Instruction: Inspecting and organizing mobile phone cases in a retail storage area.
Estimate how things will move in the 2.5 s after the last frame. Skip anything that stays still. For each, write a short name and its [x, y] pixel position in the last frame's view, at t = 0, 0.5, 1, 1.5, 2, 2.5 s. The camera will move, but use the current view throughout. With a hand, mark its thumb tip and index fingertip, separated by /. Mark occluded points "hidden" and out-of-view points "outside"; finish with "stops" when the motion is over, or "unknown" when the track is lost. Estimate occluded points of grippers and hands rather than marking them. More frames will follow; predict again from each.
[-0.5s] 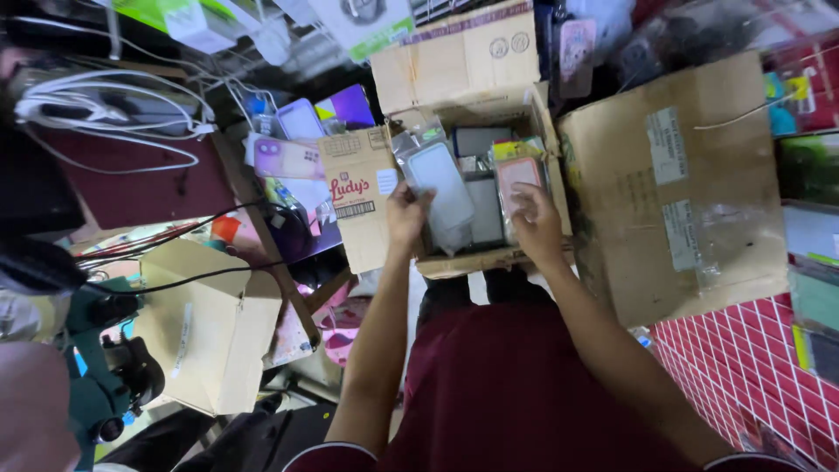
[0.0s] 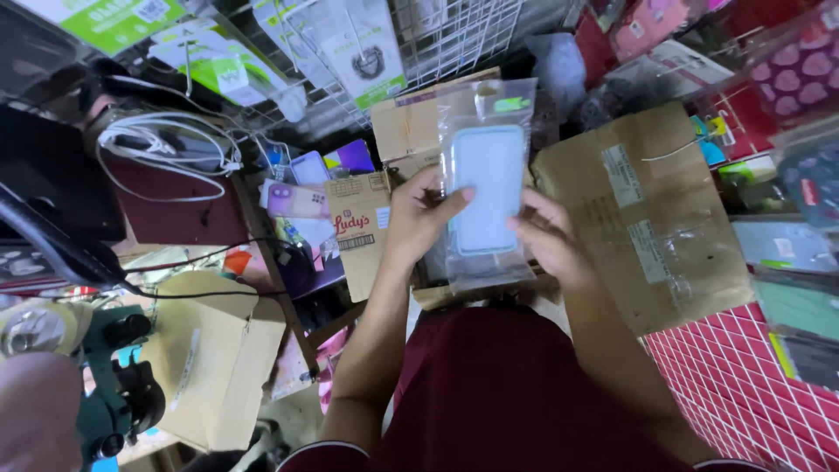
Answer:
light blue phone case in clear plastic sleeve: [486, 187] [558, 157] [571, 163] [564, 177] [539, 188] [538, 194]
left hand: [468, 195]/[466, 177] [511, 272]/[515, 250] [516, 238]/[512, 227] [524, 237]/[503, 195] [513, 248]/[506, 219] [508, 253]/[506, 224]
right hand: [514, 220]/[498, 196] [561, 201]/[561, 167] [561, 219]/[570, 176] [543, 246]/[565, 196] [563, 261]/[548, 211] [567, 260]/[544, 257]

